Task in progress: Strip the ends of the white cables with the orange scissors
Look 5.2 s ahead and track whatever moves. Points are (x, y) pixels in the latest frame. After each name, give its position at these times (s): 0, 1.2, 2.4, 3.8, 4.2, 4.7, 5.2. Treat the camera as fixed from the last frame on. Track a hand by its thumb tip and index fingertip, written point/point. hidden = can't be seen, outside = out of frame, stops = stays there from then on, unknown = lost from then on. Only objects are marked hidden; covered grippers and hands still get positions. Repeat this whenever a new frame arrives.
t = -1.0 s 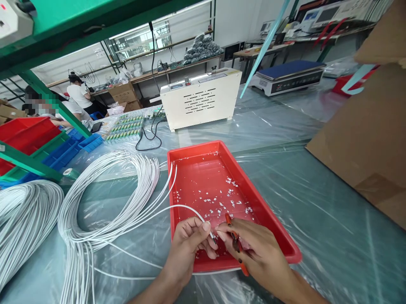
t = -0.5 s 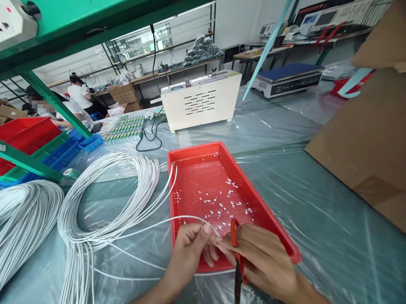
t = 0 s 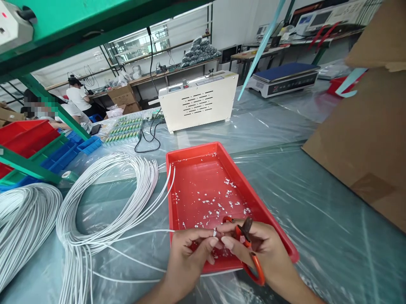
orange-handled scissors: (246, 243) (244, 236) (239, 252) (239, 229) (231, 234) (231, 235) (229, 237)
single white cable: (162, 231) (162, 226) (162, 224) (155, 236) (154, 238) stops
left hand: (216, 238)/(222, 242) (218, 239)/(232, 240) (212, 246)/(223, 239) (211, 230)/(222, 241) (210, 229)/(220, 241) (211, 231)/(222, 241) (208, 232)/(221, 240)
right hand: (219, 245)/(215, 233) (222, 238)/(219, 234) (235, 249)/(228, 254) (230, 224)/(240, 234) (227, 224)/(238, 240) (228, 225)/(238, 241) (222, 227)/(235, 242)

